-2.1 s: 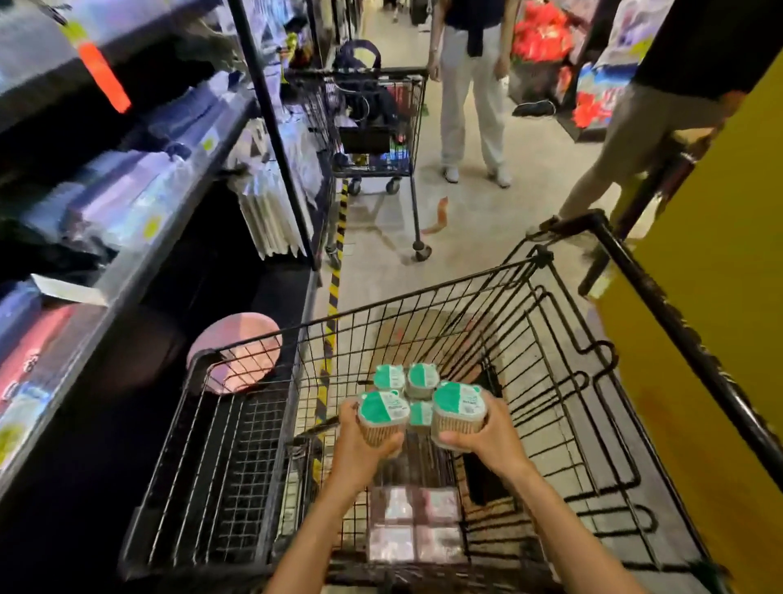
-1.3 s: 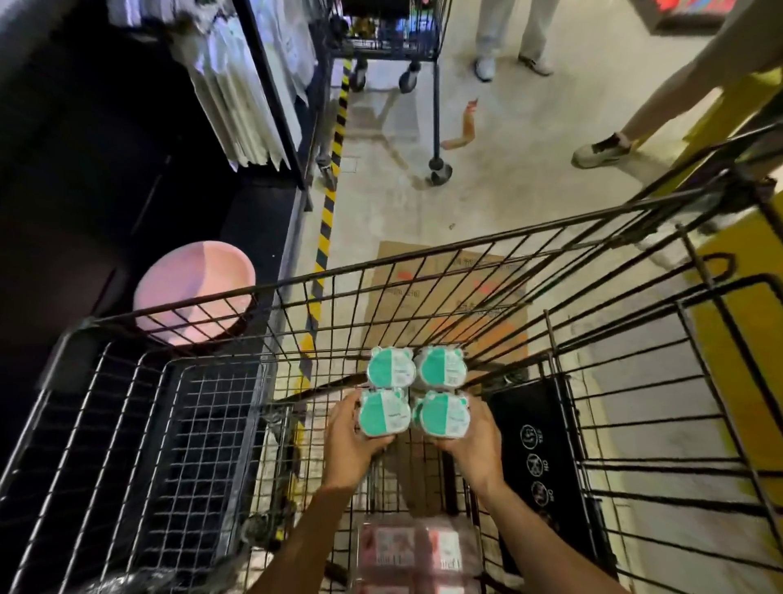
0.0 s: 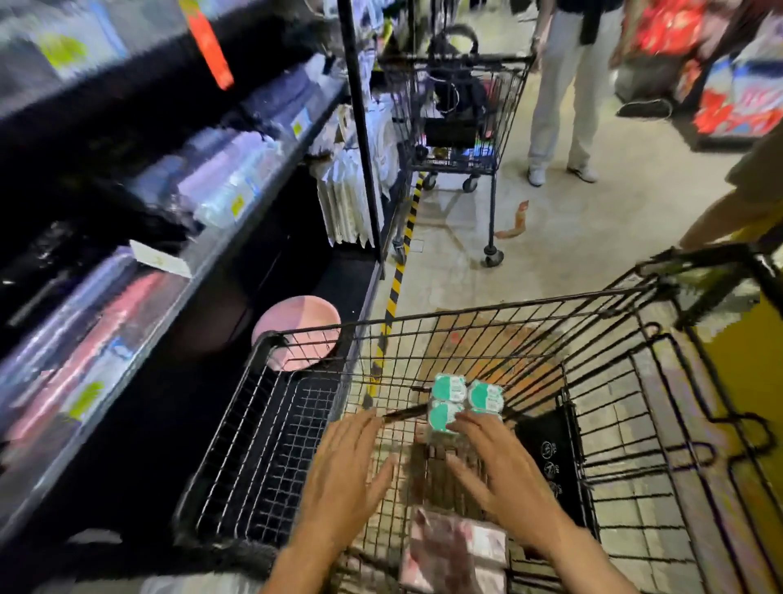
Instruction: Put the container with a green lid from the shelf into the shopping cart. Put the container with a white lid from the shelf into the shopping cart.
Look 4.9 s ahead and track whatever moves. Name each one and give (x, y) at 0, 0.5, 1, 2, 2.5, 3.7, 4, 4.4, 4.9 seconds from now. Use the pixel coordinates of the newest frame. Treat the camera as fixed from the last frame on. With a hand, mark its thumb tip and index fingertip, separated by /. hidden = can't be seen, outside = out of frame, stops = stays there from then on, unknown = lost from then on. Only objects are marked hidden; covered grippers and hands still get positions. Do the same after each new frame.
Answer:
left hand: (397, 455)/(382, 418) outside unknown
right hand: (449, 450)/(445, 426) outside unknown

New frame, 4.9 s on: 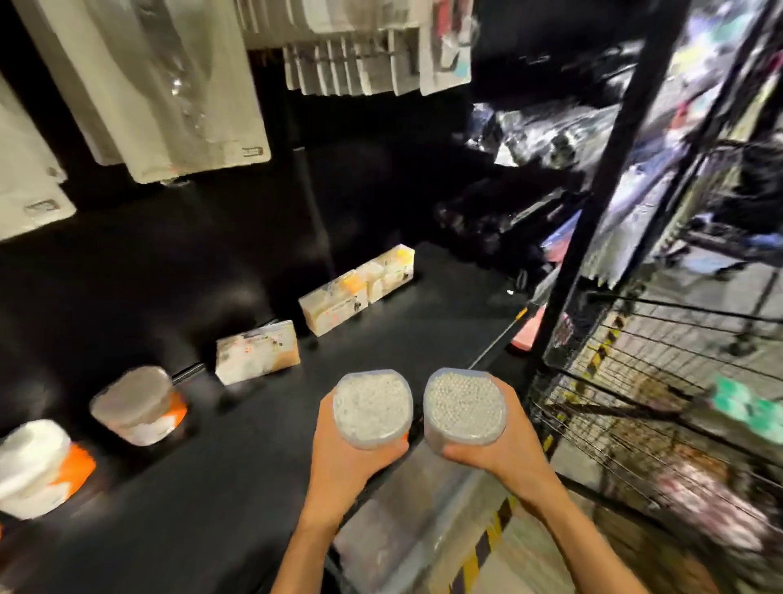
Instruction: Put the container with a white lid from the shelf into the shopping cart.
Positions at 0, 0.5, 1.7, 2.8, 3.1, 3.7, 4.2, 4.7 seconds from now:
white-lidded container with orange label: (464, 412) (750, 382) (671, 349) (636, 371) (639, 372) (639, 372) (639, 372) hidden
white-lidded container with orange label: (372, 410) (618, 355) (621, 342) (603, 354) (607, 355) (607, 355) (607, 355) hidden
left hand: (407, 439)/(389, 387) (652, 391)/(624, 337) (638, 358)/(612, 338) (611, 374)/(588, 346) (611, 354)/(599, 334) (669, 332)/(642, 319) (583, 452)/(535, 425) outside
right hand: (441, 455)/(458, 384) (721, 415)/(741, 361) (650, 355)/(669, 347) (624, 378)/(650, 370) (648, 368)/(657, 359) (716, 319)/(698, 308) (631, 429)/(593, 402) outside

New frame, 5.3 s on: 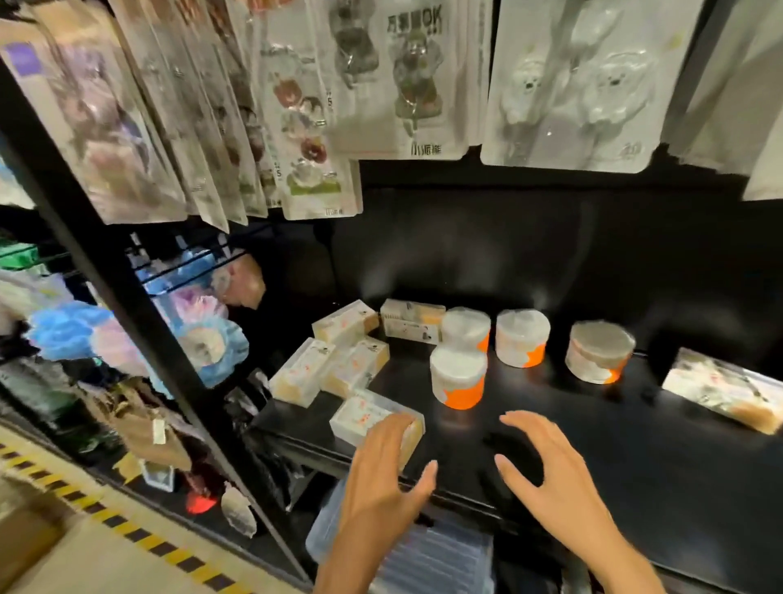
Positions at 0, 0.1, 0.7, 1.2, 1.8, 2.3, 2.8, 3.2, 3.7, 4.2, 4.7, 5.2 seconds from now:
white-lidded container with orange label: (458, 376) (458, 376) (456, 370) (502, 392) (539, 407) (550, 417) (550, 417) (642, 444) hidden hidden hidden hidden
white-lidded container with orange label: (465, 329) (465, 329) (465, 329) (468, 335) (468, 345) (478, 378) (482, 377) (547, 385) outside hidden hidden outside
left hand: (438, 468)/(418, 415) (432, 430)/(415, 388) (429, 356)/(423, 336) (467, 337)/(452, 314) (479, 360)/(457, 324) (492, 403)/(463, 341) (493, 403)/(500, 365) (557, 418)/(565, 371) outside unknown
right hand: (494, 460)/(496, 422) (489, 433)/(492, 396) (437, 378)/(450, 354) (466, 398)/(508, 362) (498, 410)/(556, 380) (513, 431)/(572, 389) (511, 418)/(559, 391) (596, 448)/(648, 408) unknown

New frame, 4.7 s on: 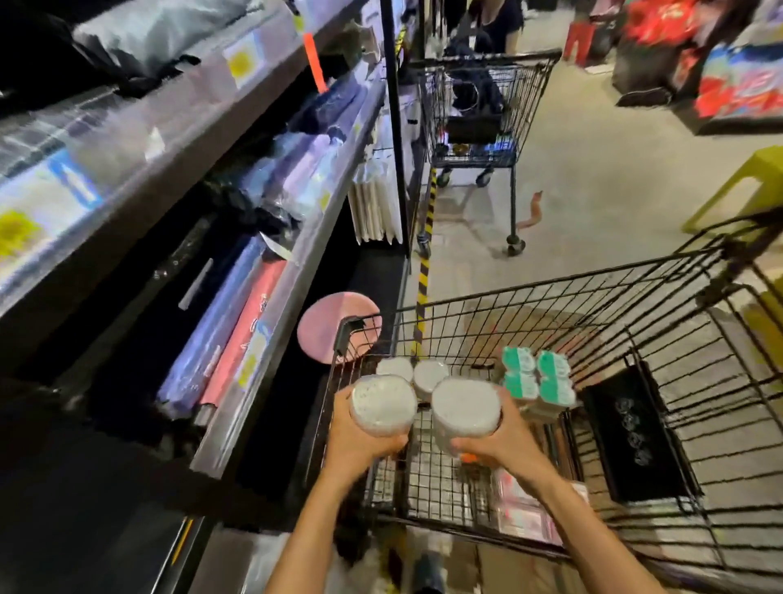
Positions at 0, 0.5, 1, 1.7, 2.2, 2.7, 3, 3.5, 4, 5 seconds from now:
white-lidded container with orange label: (466, 414) (436, 405) (429, 417) stops
left hand: (409, 444)/(372, 392) (412, 419)/(387, 393) (404, 437)/(379, 409) (390, 415)/(369, 385) (388, 456)/(357, 414) outside unknown
right hand: (451, 452)/(475, 389) (427, 424)/(434, 396) (419, 437)/(436, 401) (437, 412)/(440, 394) (416, 424)/(402, 388) outside outside unknown

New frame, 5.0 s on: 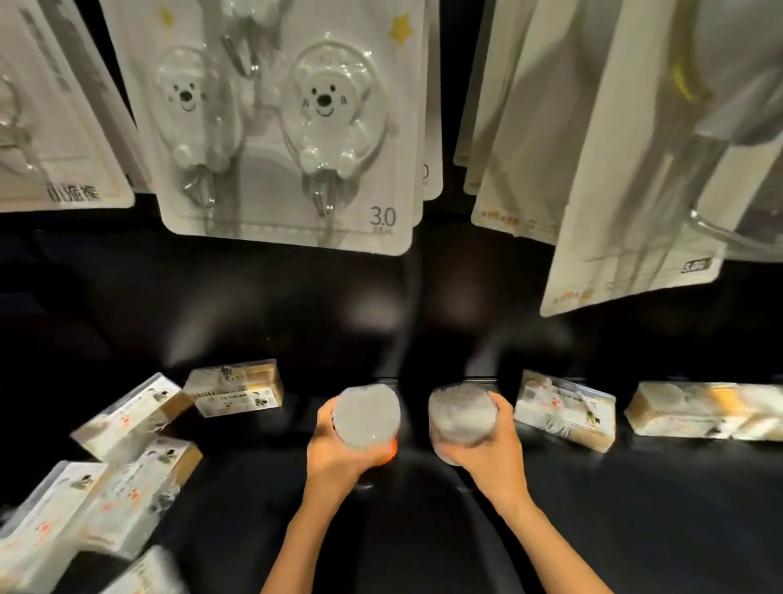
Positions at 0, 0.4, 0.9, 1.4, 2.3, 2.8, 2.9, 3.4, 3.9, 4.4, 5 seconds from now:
white-lidded container with orange label: (366, 421) (382, 492) (396, 489) outside outside outside outside outside outside outside hidden
white-lidded container with orange label: (461, 420) (492, 499) (498, 508) outside hidden outside outside outside outside outside hidden
left hand: (399, 445)/(357, 399) (417, 555)/(371, 458) (437, 537)/(430, 478) outside outside outside outside outside outside unknown
right hand: (431, 449)/(469, 394) (454, 548)/(515, 460) (476, 535)/(481, 480) outside unknown

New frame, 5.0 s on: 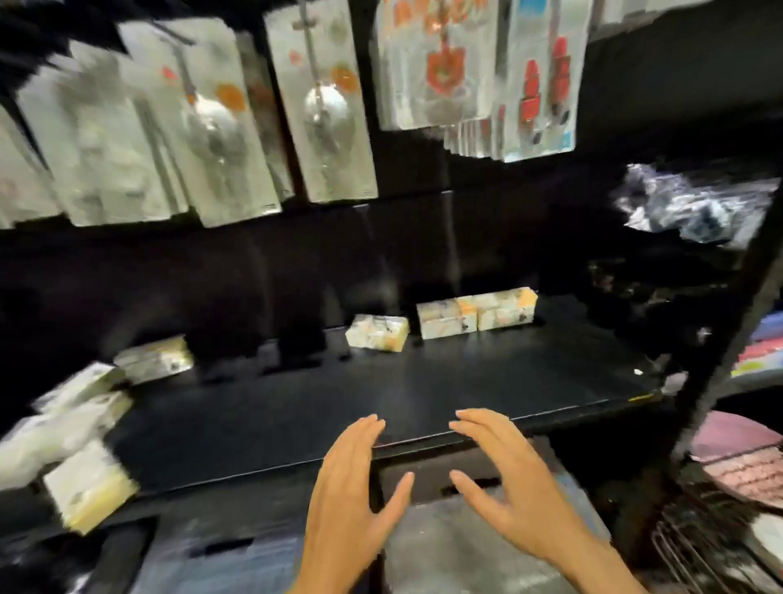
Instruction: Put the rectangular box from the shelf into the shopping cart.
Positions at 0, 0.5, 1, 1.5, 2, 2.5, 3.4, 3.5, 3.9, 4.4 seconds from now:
rectangular clear cotton swab box: (89, 486) (89, 486) (89, 486) (81, 484) (173, 429) (189, 427) (215, 424) (214, 423) (195, 430) (201, 436)
rectangular clear cotton swab box: (88, 419) (88, 419) (88, 419) (88, 419) (82, 429) (105, 431) (132, 436) stops
left hand: (411, 478)/(387, 421) (78, 546)/(58, 496) outside outside (64, 442)/(49, 430) (85, 453)/(83, 438) (88, 453)/(79, 425) (88, 457)/(75, 425) (95, 475)/(75, 442) (104, 459)/(87, 426)
right hand: (451, 473)/(445, 428) (126, 526)/(139, 474) (79, 495)/(95, 464) (82, 494)/(110, 459) (185, 435)/(190, 414) (203, 431)/(213, 414) (220, 435)/(235, 410) (218, 438)/(234, 410) (204, 459)/(200, 420) (190, 461)/(214, 424)

